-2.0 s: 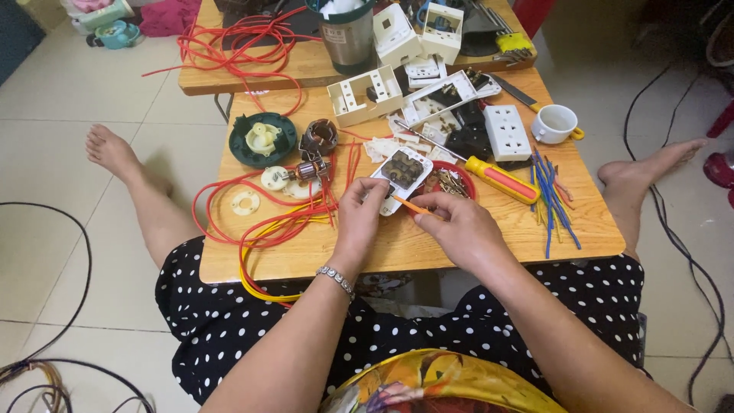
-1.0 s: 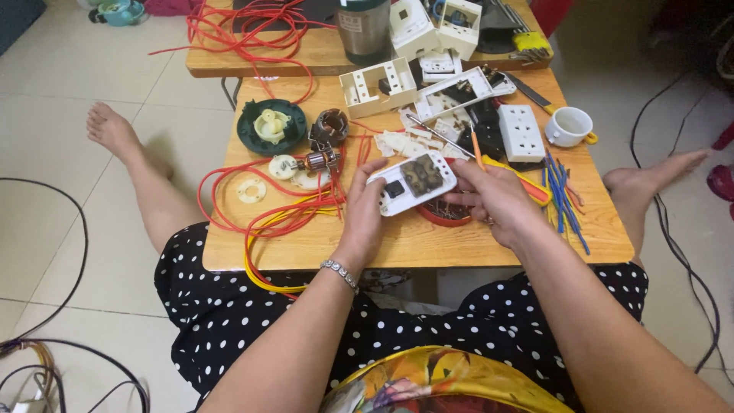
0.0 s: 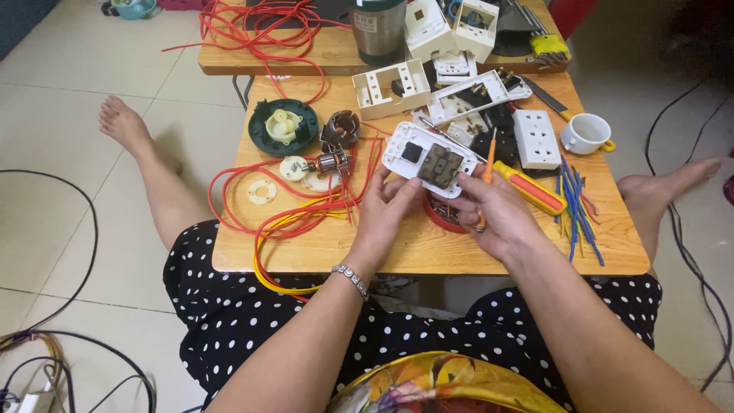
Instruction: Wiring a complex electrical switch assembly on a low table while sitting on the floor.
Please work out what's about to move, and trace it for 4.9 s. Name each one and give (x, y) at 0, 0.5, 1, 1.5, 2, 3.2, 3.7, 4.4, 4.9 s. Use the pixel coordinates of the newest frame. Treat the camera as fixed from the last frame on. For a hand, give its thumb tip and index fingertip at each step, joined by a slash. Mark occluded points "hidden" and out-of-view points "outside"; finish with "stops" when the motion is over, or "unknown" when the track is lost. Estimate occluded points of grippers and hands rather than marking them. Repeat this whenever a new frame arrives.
white switch socket plate: (430, 159) (388, 161) (388, 169) stops
small orange screwdriver: (490, 161) (470, 172) (486, 187) (480, 197) (476, 195) (466, 188) (465, 190) (456, 195) (471, 192)
left hand: (418, 182)/(394, 165) (397, 171)/(387, 157) (400, 170)/(389, 164) stops
right hand: (458, 175)/(465, 168) (453, 190)/(451, 175) (487, 207)/(485, 184) (484, 211)/(479, 196) (479, 207)/(474, 195) (469, 198)/(462, 186) (468, 201)/(462, 190) (463, 207)/(455, 195) (478, 204)/(471, 194)

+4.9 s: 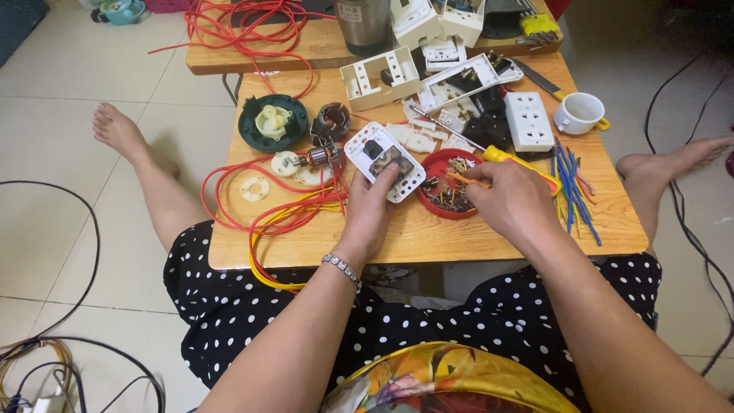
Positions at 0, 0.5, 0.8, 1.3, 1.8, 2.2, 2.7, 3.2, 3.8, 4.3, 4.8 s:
white switch socket plate: (384, 161) (384, 162) (384, 162) (383, 160) (378, 154) (397, 120) (418, 132) (398, 123) (385, 143) (390, 147) (405, 143)
small orange screwdriver: (467, 179) (451, 177) (457, 180) (475, 178) (476, 170) (464, 148) (460, 154) (470, 139) (495, 164) (476, 196) (439, 164)
red round dish of screws: (448, 184) (448, 184) (448, 184) (448, 184) (448, 184) (448, 184) (448, 184) (448, 184) (452, 183) (433, 210) (430, 214)
left hand: (396, 166)/(388, 159) (397, 167)/(388, 160) (397, 167)/(388, 160) (396, 165)/(389, 158) (399, 163)/(384, 153) (425, 139)/(407, 125) (444, 154)/(426, 140) (424, 121)/(403, 122) (389, 140)/(373, 144) (401, 158)/(370, 129) (414, 170)/(402, 126)
right hand: (474, 191)/(467, 181) (461, 187)/(451, 177) (467, 191)/(457, 181) (483, 188)/(479, 179) (489, 184)/(484, 170) (468, 170)/(470, 158) (474, 169)/(463, 164) (475, 147)/(469, 151) (486, 180)/(496, 173) (469, 209)/(475, 202) (452, 188)/(450, 172)

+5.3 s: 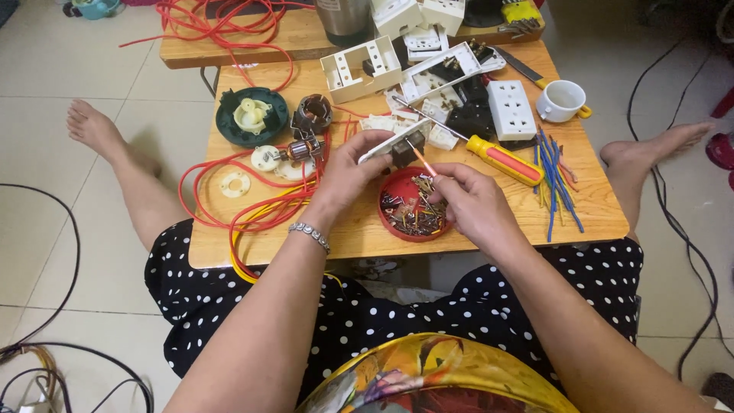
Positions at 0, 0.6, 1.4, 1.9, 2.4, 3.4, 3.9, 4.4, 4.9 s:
white switch socket plate: (396, 143) (400, 142) (402, 143) (398, 149) (397, 153) (401, 146) (401, 148) (399, 153) (360, 130)
small orange screwdriver: (424, 162) (428, 181) (423, 167) (419, 176) (417, 175) (426, 171) (433, 177) (435, 178) (442, 194)
left hand: (394, 164)/(393, 131) (404, 164)/(402, 136) (402, 166)/(401, 135) (397, 169)/(398, 139) (396, 172)/(396, 144) (396, 162)/(397, 131) (398, 166)/(400, 135) (396, 164)/(396, 143) (371, 148)/(354, 126)
right hand: (438, 181)/(431, 174) (434, 179)/(418, 175) (426, 187)/(425, 167) (419, 200)/(422, 179) (428, 194)/(422, 181) (434, 195)/(434, 175) (434, 198)/(435, 176) (437, 199)/(438, 180) (448, 205)/(441, 196)

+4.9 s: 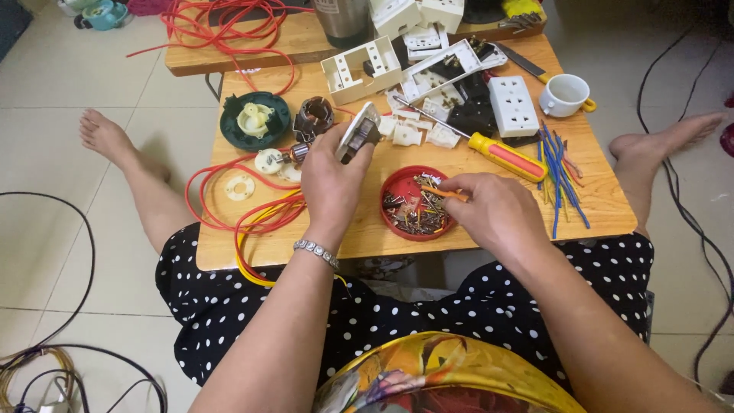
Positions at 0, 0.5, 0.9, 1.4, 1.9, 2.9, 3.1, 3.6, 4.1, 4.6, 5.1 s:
white switch socket plate: (359, 132) (357, 132) (361, 133) (355, 135) (353, 133) (388, 139) stops
small orange screwdriver: (443, 193) (447, 194) (445, 189) (440, 190) (434, 187) (421, 180) (418, 178) (419, 178) (413, 163) (409, 162) (415, 167)
left hand: (371, 149)/(353, 128) (368, 149)/(349, 126) (371, 150)/(353, 126) (367, 149)/(340, 122) (367, 147)/(345, 121) (398, 162)/(388, 129) stops
right hand: (449, 204)/(442, 195) (457, 207)/(448, 196) (450, 203)/(442, 190) (446, 203)/(442, 192) (448, 187)/(445, 168) (428, 174)/(416, 174) (427, 173)/(416, 176) (428, 177)/(413, 174) (429, 180)/(422, 169) (421, 188)/(420, 175) (418, 189)/(418, 176)

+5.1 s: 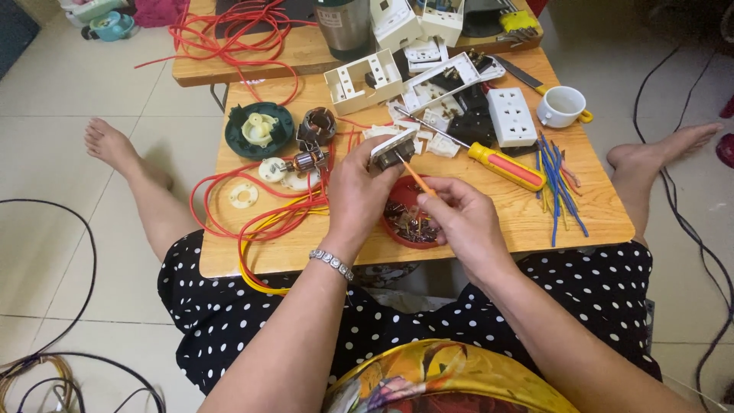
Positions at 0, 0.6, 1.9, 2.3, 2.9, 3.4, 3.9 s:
white switch socket plate: (392, 150) (393, 154) (402, 167) (400, 167) (341, 137) (347, 141) (368, 143)
small orange screwdriver: (417, 178) (413, 178) (432, 194) (433, 199) (425, 208) (428, 206) (411, 164)
left hand: (401, 173)/(392, 139) (397, 174)/(393, 140) (391, 184)/(403, 153) (389, 184)/(401, 153) (355, 149)/(330, 125) (359, 149)/(324, 121) (377, 160)/(349, 139)
right hand: (420, 200)/(421, 186) (428, 198)/(421, 194) (434, 211)/(433, 191) (437, 216)/(436, 197) (427, 218)/(424, 206) (430, 217)/(426, 207) (428, 186)/(422, 174)

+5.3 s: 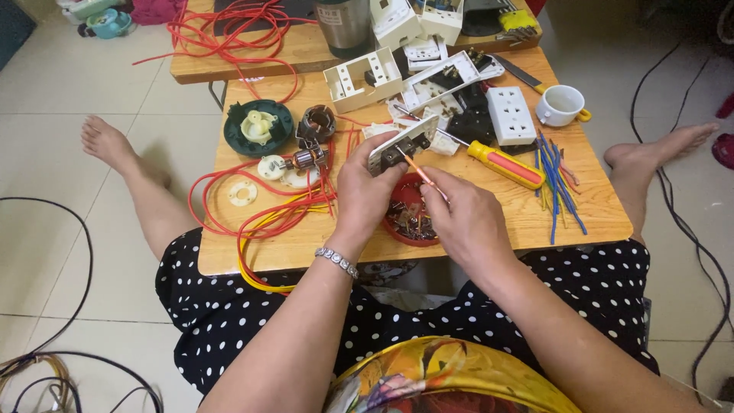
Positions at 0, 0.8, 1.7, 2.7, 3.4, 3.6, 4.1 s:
small orange screwdriver: (419, 171) (415, 174) (413, 173) (422, 182) (414, 178) (423, 182) (427, 184)

